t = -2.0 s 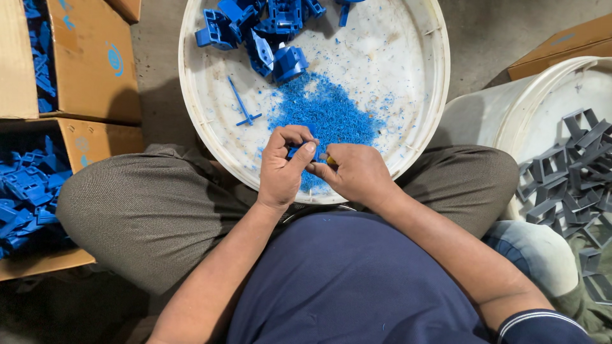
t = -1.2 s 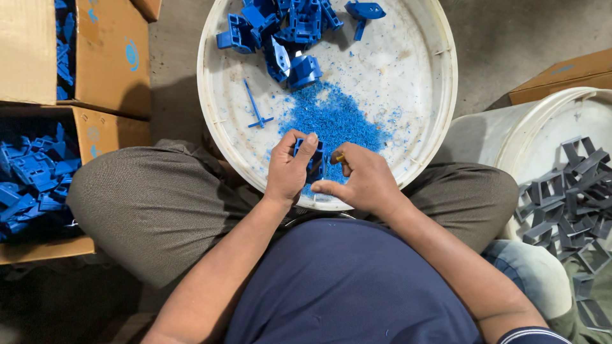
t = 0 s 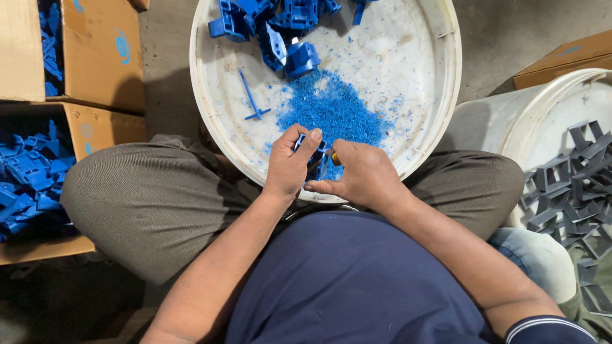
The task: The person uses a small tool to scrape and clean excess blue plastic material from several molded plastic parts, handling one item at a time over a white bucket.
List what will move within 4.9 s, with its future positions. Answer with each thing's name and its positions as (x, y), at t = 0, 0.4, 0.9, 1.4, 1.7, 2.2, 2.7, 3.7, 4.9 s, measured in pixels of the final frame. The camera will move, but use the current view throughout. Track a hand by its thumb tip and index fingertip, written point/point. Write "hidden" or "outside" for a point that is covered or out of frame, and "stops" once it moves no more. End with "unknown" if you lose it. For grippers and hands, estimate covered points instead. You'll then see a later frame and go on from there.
blue molded plastic part: (315, 159) (314, 156) (313, 155) (314, 155) (314, 155) (312, 153) (307, 146) (309, 144) (303, 143)
left hand: (317, 132)/(315, 144) (314, 129)/(313, 143) (316, 129)/(315, 142) (315, 128)/(313, 142) (316, 128)/(316, 141) (312, 125)/(312, 140) (292, 122)/(296, 128) (289, 125)/(297, 132) (290, 123)/(294, 125)
right hand: (310, 190)/(339, 161) (309, 186)/(337, 159) (309, 187)/(337, 159) (310, 186)/(336, 160) (311, 186)/(336, 159) (309, 184)/(339, 168) (313, 171)/(340, 172) (314, 162)/(336, 167) (329, 160)/(333, 166)

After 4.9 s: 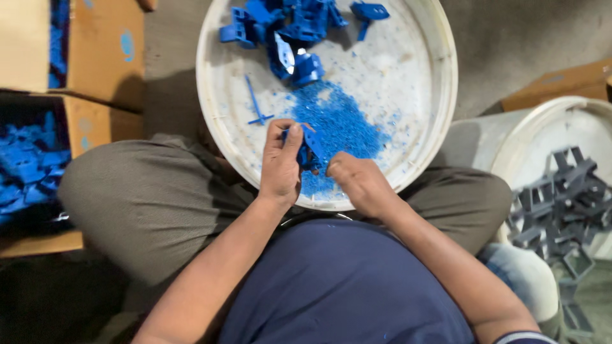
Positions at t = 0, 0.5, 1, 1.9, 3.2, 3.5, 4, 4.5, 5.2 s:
blue molded plastic part: (305, 150) (314, 160) (315, 159) (307, 158) (311, 158) (313, 163) (316, 162) (308, 157) (307, 154)
yellow-handled scraping knife: (330, 169) hidden hidden (330, 161) (332, 162) (333, 170) (332, 167) (344, 162) (330, 163)
left hand: (293, 130)/(297, 132) (307, 131)/(306, 141) (309, 131)/(308, 142) (299, 124)/(296, 139) (309, 127)/(301, 142) (317, 132)/(306, 147) (312, 129)/(308, 141) (311, 131)/(306, 139) (293, 128)/(291, 142)
right hand: (330, 167)/(332, 174) (325, 138)/(335, 138) (329, 140)/(338, 143) (310, 180)/(328, 162) (308, 185)/(330, 165) (314, 190)/(337, 177) (307, 188)/(334, 170) (318, 177)/(331, 162) (314, 179)/(323, 164)

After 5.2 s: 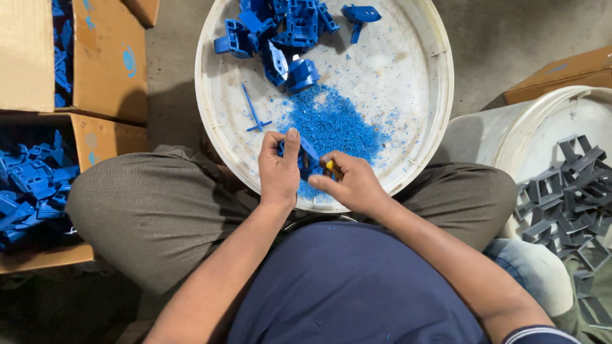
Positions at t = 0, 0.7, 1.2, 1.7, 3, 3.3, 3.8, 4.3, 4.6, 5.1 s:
blue molded plastic part: (307, 158) (315, 160) (317, 162) (319, 166) (320, 162) (315, 170) (317, 177) stops
yellow-handled scraping knife: (330, 166) (352, 169) (335, 162) (342, 159) (371, 128) (332, 157) (329, 165) (329, 168) (329, 170) (329, 181)
left hand: (292, 134)/(291, 147) (284, 135)/(302, 138) (310, 142)/(310, 147) (308, 143)/(306, 147) (315, 139)/(317, 137) (306, 146)/(310, 141) (314, 146)/(314, 143) stops
right hand: (315, 182)/(323, 167) (338, 153)/(336, 158) (327, 169)/(330, 158) (330, 166)/(336, 167) (379, 126)/(369, 116) (335, 163)/(327, 152) (306, 202)/(328, 169) (308, 202)/(330, 170) (309, 203)/(330, 175) (307, 197)/(336, 188)

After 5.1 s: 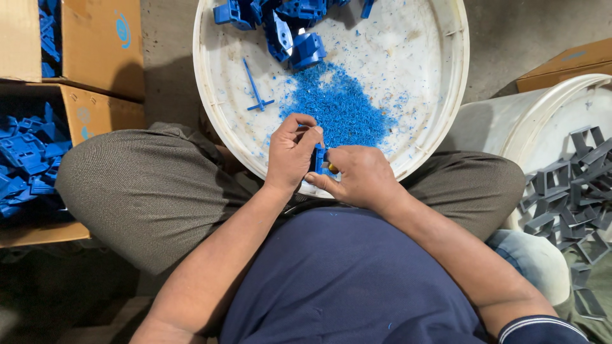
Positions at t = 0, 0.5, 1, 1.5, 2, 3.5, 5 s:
yellow-handled scraping knife: (332, 166) (332, 160) (333, 160) (334, 162) (334, 167) (334, 146) (333, 152)
left hand: (319, 130)/(317, 126) (320, 132)/(319, 126) (318, 128)/(315, 125) (318, 127)/(316, 125) (319, 127)/(316, 126) (309, 123)/(313, 137) (315, 124)/(317, 143)
right hand: (308, 182)/(338, 174) (307, 182)/(335, 165) (308, 179)/(337, 166) (307, 179)/(338, 168) (308, 180)/(339, 173) (310, 179)/(336, 152) (308, 180)/(338, 159)

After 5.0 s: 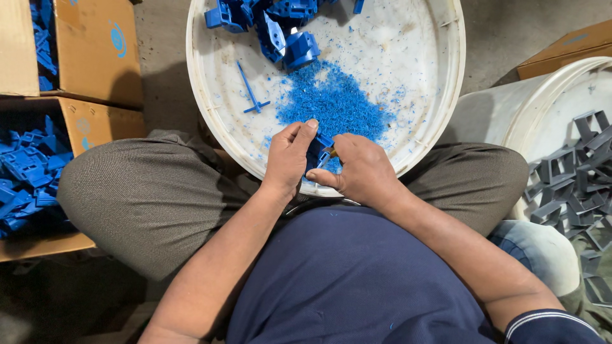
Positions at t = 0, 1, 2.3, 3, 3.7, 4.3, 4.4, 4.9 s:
blue molded plastic part: (318, 153) (308, 136) (315, 131) (308, 149) stops
left hand: (313, 123)/(316, 142) (301, 122)/(305, 127) (318, 130)/(312, 133) (306, 117)/(305, 137) stops
right hand: (309, 180)/(339, 157) (317, 161)/(339, 155) (321, 154)/(344, 163) (322, 157)/(322, 152) (322, 160)/(323, 149) (325, 159)/(325, 150) (323, 160)/(324, 152) (322, 164)/(326, 155)

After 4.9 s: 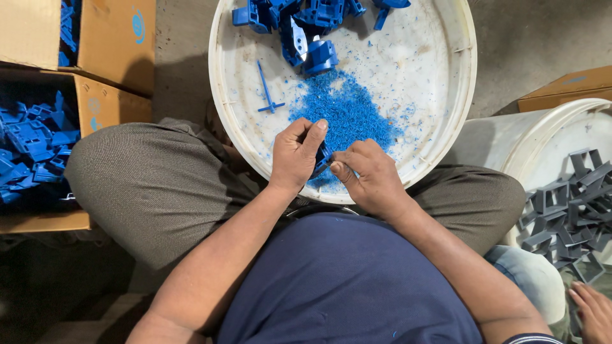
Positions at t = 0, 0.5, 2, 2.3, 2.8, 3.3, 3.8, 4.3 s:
yellow-handled scraping knife: (333, 163) (332, 163) (343, 152) (344, 153) (342, 155) (339, 158) stops
left hand: (324, 123)/(320, 141) (325, 124)/(320, 142) (335, 128)/(323, 142) (334, 127)/(324, 142) (336, 129)/(323, 143) (335, 127)/(324, 142) (333, 125)/(324, 141) (329, 121)/(322, 138)
right hand: (331, 169)/(334, 161) (329, 168)/(332, 161) (319, 184)/(346, 156) (319, 188)/(344, 156) (315, 194)/(346, 161) (315, 186)/(342, 161) (316, 184)/(343, 170) (316, 182)/(344, 167)

